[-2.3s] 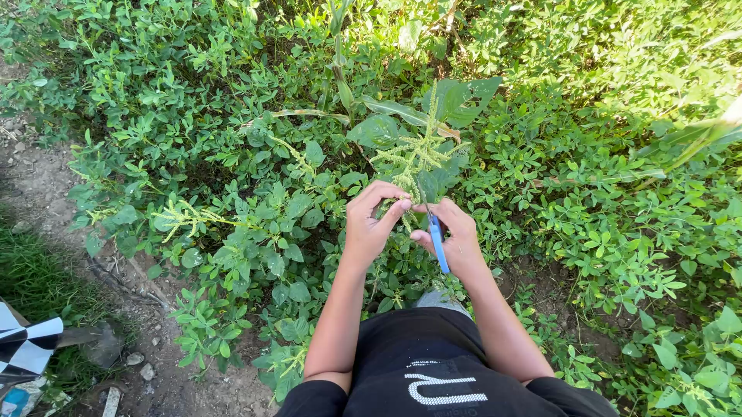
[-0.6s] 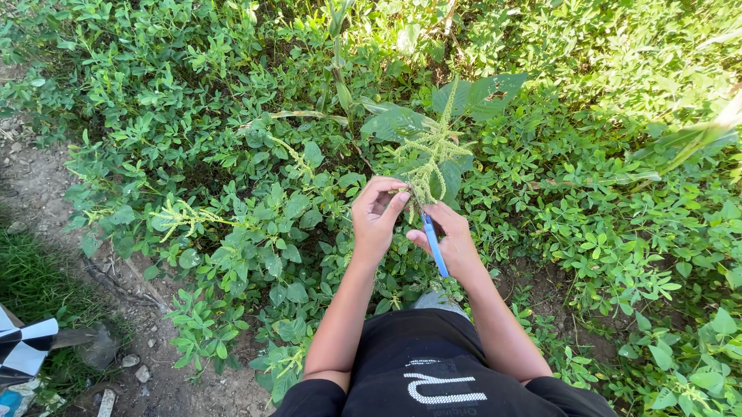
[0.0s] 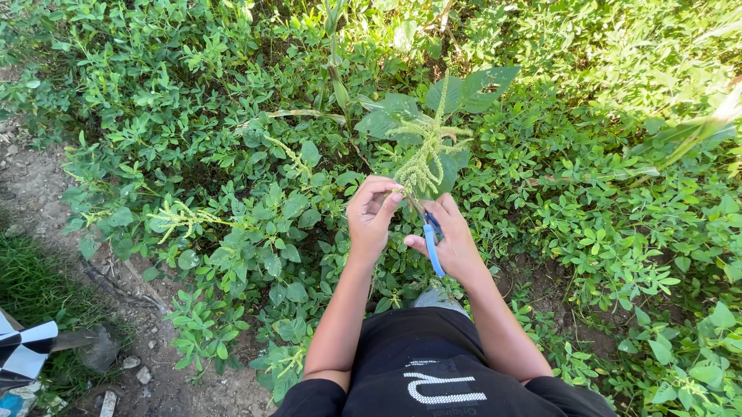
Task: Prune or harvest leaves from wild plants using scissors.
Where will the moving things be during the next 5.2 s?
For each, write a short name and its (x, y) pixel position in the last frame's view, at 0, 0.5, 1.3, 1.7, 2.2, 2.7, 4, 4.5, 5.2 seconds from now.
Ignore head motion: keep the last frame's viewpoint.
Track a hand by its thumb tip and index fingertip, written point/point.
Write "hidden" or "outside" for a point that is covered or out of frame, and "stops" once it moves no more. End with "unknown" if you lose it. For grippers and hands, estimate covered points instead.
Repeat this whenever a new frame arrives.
blue-handled scissors: (428, 228) (433, 226) (429, 228) (431, 229) (430, 230) (429, 229) (428, 230) (437, 228) (453, 220)
left hand: (398, 195)/(396, 188) (403, 195)/(403, 189) (398, 190)/(397, 187) (398, 191)/(398, 186) (401, 196)/(401, 189) (402, 200)/(399, 195) (398, 198)/(396, 193) (398, 199)/(392, 186) (389, 219)/(382, 233)
right hand: (401, 243)/(420, 205) (410, 230)/(430, 197) (407, 233)/(423, 205) (405, 239)/(422, 207) (407, 238)/(424, 203) (408, 236)/(423, 203) (403, 244)/(419, 206) (409, 236)/(423, 200) (430, 227)/(435, 198)

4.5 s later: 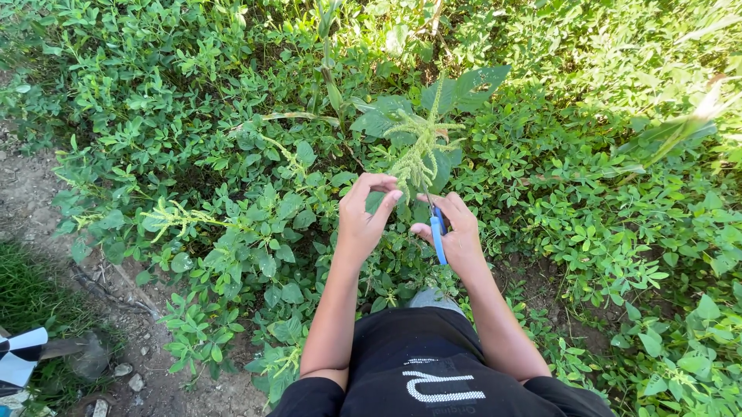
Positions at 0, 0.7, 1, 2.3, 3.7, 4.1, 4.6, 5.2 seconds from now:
blue-handled scissors: (435, 224) (451, 217) (446, 222) (374, 284) (337, 273) (341, 279) (339, 286) (327, 269)
left hand: (397, 194)/(391, 180) (387, 213)/(381, 227) (394, 231)/(378, 221) (312, 342)/(302, 334) (294, 293)/(287, 283) (297, 298)/(295, 289) (307, 293)/(303, 284) (291, 259)/(283, 245)
right hand: (407, 231)/(422, 195) (428, 223)/(434, 194) (434, 234)/(429, 215) (368, 294)/(368, 279) (333, 280)/(337, 263) (334, 285)/(339, 270) (333, 292)/(335, 277) (321, 278)/(321, 268)

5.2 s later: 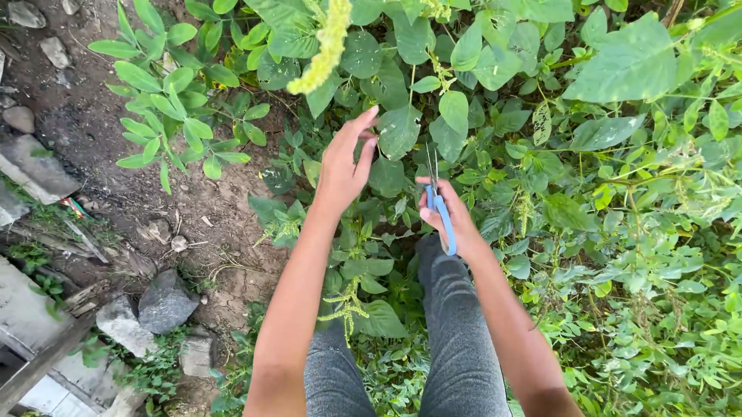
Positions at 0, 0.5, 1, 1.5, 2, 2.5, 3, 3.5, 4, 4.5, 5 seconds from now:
blue-handled scissors: (436, 197) (427, 198) (411, 207) (397, 193) (389, 181) (391, 191) (387, 181) (392, 169) (391, 191) (389, 156) (389, 198)
left hand: (373, 144)/(373, 107) (376, 134)/(384, 114) (366, 159)/(374, 142) (350, 166)/(354, 151) (346, 171)/(342, 150) (343, 172)/(340, 153) (359, 177)/(341, 145) (359, 178)/(340, 143) stops
right hand: (419, 211)/(419, 181) (412, 213)/(410, 181) (395, 221)/(394, 188) (378, 205)/(380, 175) (373, 199)/(372, 171) (375, 209)/(375, 174) (368, 194)/(370, 157) (372, 179)/(375, 155) (372, 205)/(374, 171) (373, 165)/(368, 143) (380, 220)/(377, 186)

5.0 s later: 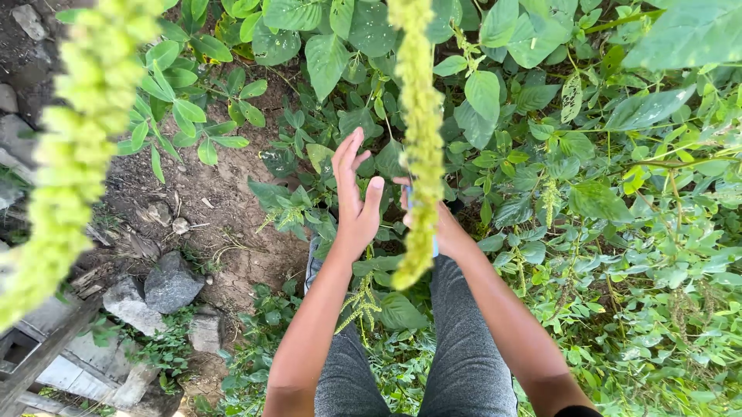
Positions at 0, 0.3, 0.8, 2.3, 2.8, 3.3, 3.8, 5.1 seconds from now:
blue-handled scissors: (409, 195) (417, 173) (423, 151) (676, 245) outside hidden outside outside
left hand: (380, 174)/(357, 134) (381, 177)/(360, 136) (378, 184)/(362, 145) (186, 374)/(275, 193) unknown
right hand: (400, 220)/(396, 182) (402, 192)/(396, 150) (409, 156)/(401, 147) (698, 282)/(669, 170) unknown

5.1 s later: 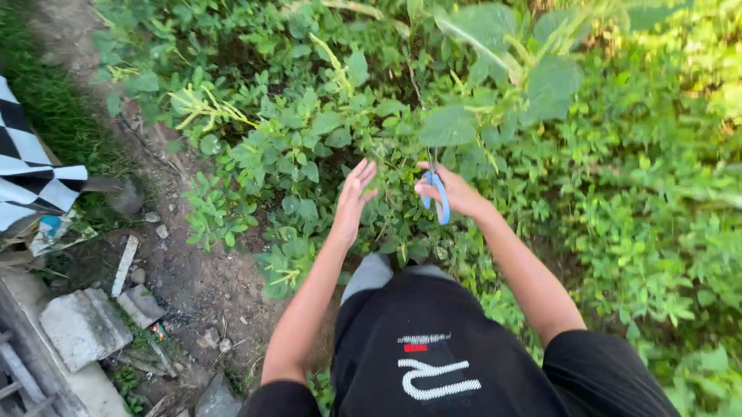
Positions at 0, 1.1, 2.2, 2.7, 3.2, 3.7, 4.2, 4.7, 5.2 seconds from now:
blue-handled scissors: (432, 181) (457, 173) (447, 181) stops
left hand: (356, 179)/(364, 161) (420, 139)/(428, 126) (432, 152)/(431, 154) stops
right hand: (418, 190)/(420, 165) (449, 172)/(444, 164) (434, 183)/(432, 176) (431, 189)/(432, 174) (435, 185)/(432, 175) stops

